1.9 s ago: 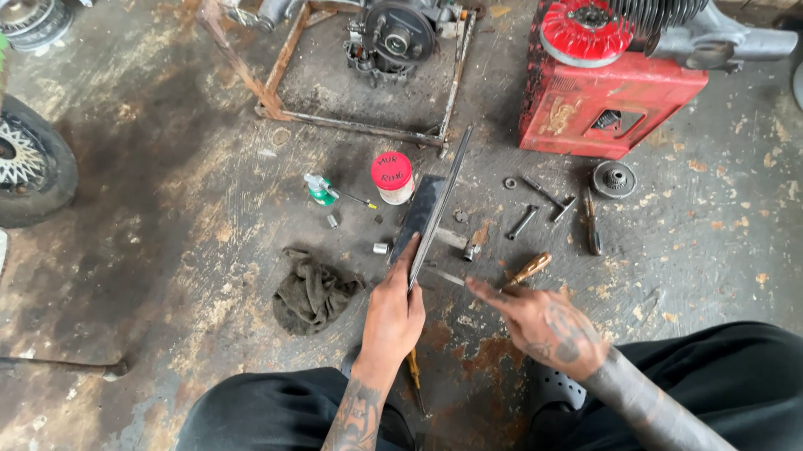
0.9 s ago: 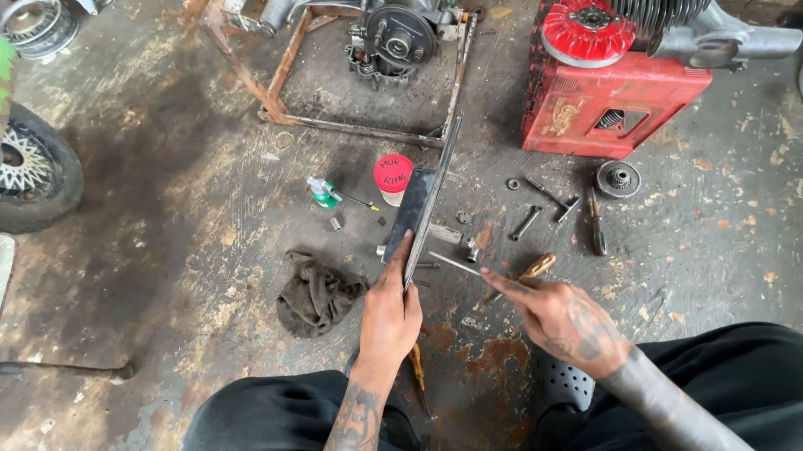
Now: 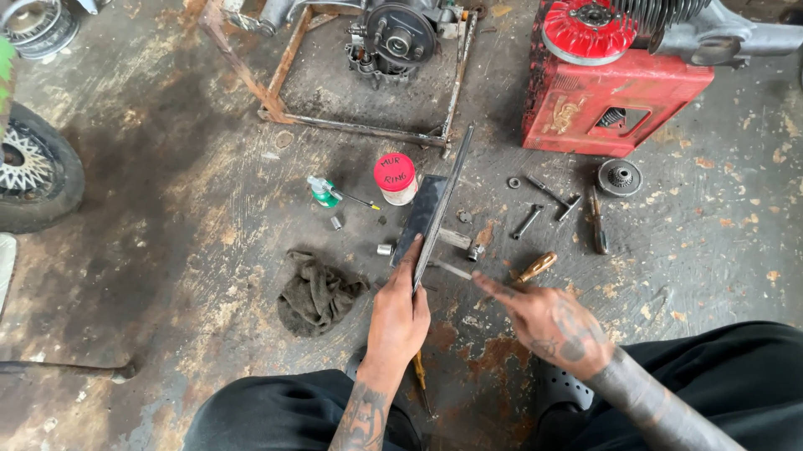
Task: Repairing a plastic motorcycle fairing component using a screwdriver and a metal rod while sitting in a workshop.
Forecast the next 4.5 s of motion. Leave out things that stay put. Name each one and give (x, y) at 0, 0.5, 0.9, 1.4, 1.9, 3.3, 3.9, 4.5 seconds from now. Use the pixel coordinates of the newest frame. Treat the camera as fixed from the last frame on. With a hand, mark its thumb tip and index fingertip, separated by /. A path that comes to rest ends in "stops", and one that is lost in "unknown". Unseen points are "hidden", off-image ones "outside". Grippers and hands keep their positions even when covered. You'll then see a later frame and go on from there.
right hand: (519, 314)/(472, 272) (521, 311)/(475, 271) (520, 306)/(477, 269) (521, 293)/(480, 263) (517, 295)/(479, 263) (514, 294)/(474, 261) (511, 287)/(474, 261) (507, 296)/(472, 269)

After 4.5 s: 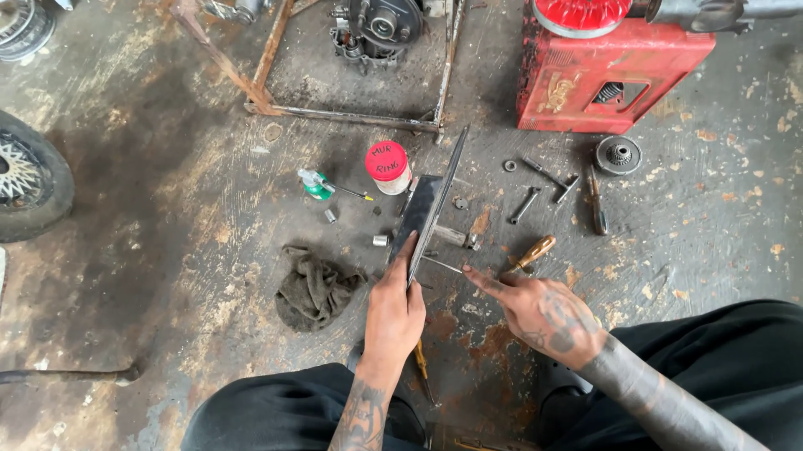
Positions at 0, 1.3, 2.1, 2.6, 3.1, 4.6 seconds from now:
thin metal file with dark handle: (464, 273) (470, 258) (464, 280) (461, 285) (463, 283) (469, 264)

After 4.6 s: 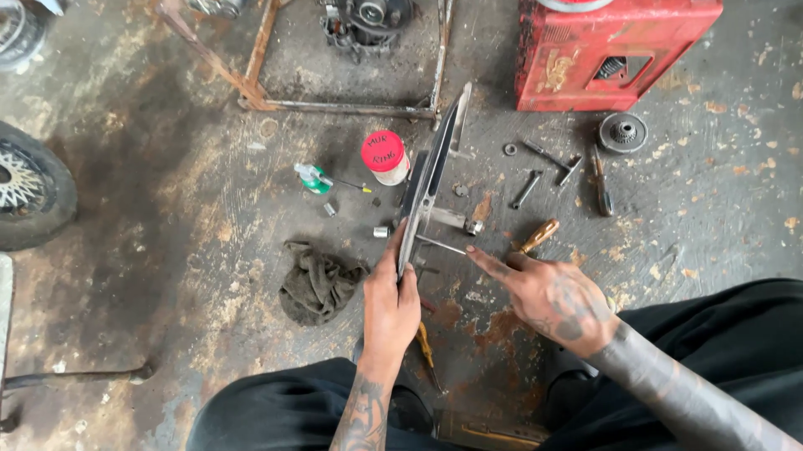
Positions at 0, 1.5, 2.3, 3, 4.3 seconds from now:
right hand: (511, 283)/(469, 258) (517, 270)/(478, 240) (514, 273)/(476, 248) (515, 275)/(477, 253) (513, 280)/(478, 254)

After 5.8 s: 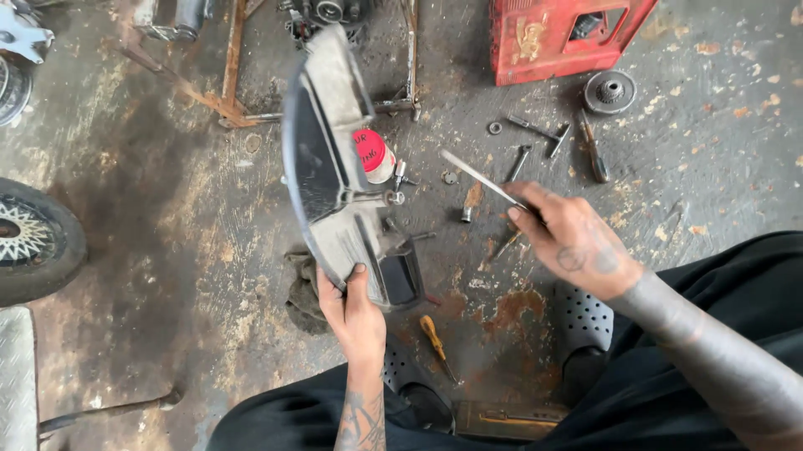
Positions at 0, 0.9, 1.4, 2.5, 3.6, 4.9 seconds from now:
grey and black plastic fairing panel: (346, 194) (414, 222) (405, 243) (318, 248) (307, 242) (345, 244)
thin metal file with dark handle: (499, 192) (478, 220) (466, 232) (474, 229) (463, 244) (460, 279)
left hand: (367, 267)/(336, 241) (390, 279)/(410, 234) (404, 304)/(378, 240) (305, 280)/(291, 271) (325, 301)/(304, 288) (348, 303)/(359, 299)
right hand: (514, 220)/(498, 196) (475, 259)/(462, 237) (468, 271)/(456, 255) (509, 244)/(483, 225) (513, 261)/(474, 234) (487, 291)/(452, 267)

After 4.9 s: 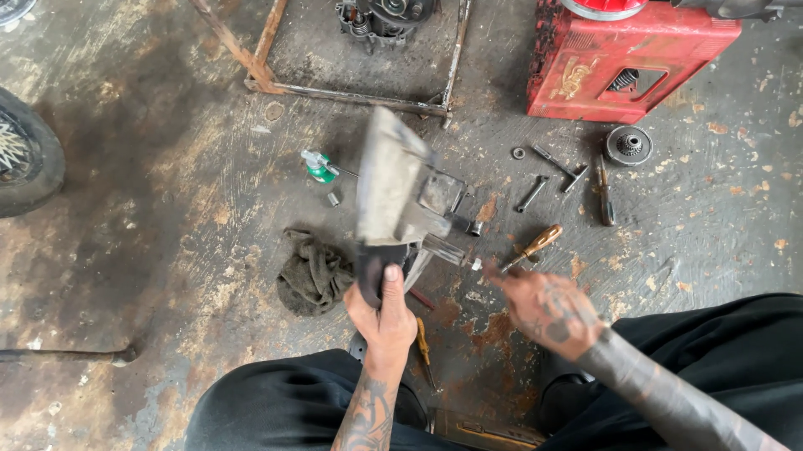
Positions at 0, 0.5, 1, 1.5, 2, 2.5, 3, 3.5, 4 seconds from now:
grey and black plastic fairing panel: (401, 210) (383, 209) (381, 216) (360, 227) (366, 201) (353, 216) (360, 243) (360, 230) (377, 206)
thin metal file with dark handle: (487, 274) (476, 257) (474, 263) (468, 270) (464, 274) (473, 297) (485, 292) (490, 278) (494, 251)
left hand: (393, 269)/(402, 268) (378, 267)/(388, 267) (377, 276)/(372, 264) (365, 288)/(331, 280) (366, 268)/(354, 264) (343, 230)/(339, 231) (323, 242)/(336, 237) (326, 239)/(335, 231) (384, 268)/(379, 251)
right hand: (512, 290)/(480, 262) (512, 289)/(481, 268) (508, 297)/(476, 270) (507, 306)/(471, 273) (500, 303)/(467, 277) (503, 305)/(482, 298) (513, 302)/(493, 295) (520, 290)/(500, 275) (532, 276)/(500, 248)

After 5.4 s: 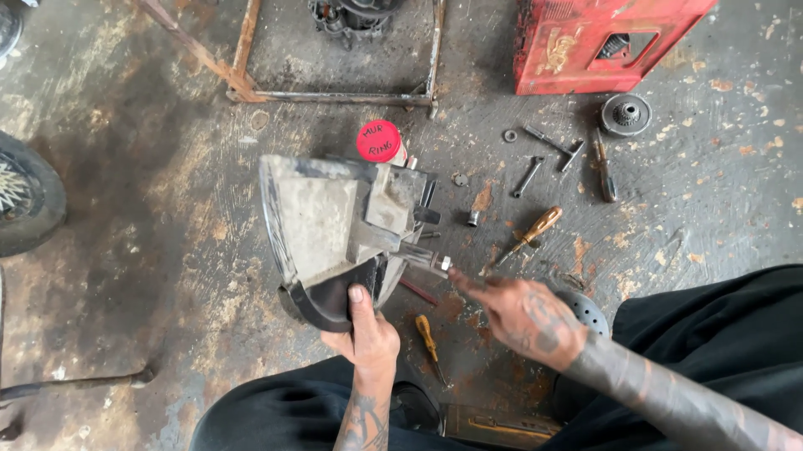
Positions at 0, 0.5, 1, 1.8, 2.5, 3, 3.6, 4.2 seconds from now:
grey and black plastic fairing panel: (348, 232) (321, 226) (348, 239) (397, 213) (404, 215) (398, 212) (394, 218) (374, 226)
thin metal file with dark handle: (452, 277) (462, 263) (497, 255) (563, 171) (475, 225) (482, 245) (466, 248) (474, 230)
left hand: (363, 295)/(338, 293) (352, 291)/(329, 292) (368, 301)/(337, 284) (412, 272)/(399, 245) (401, 266)/(415, 249) (415, 278)/(406, 252) (415, 280)/(419, 255) (396, 278)/(396, 259)
right hand: (493, 293)/(457, 268) (506, 292)/(469, 257) (493, 239)/(475, 234) (553, 183)/(538, 162) (512, 256)/(478, 228) (510, 267)/(472, 245) (505, 278)/(475, 261) (515, 265)/(482, 234)

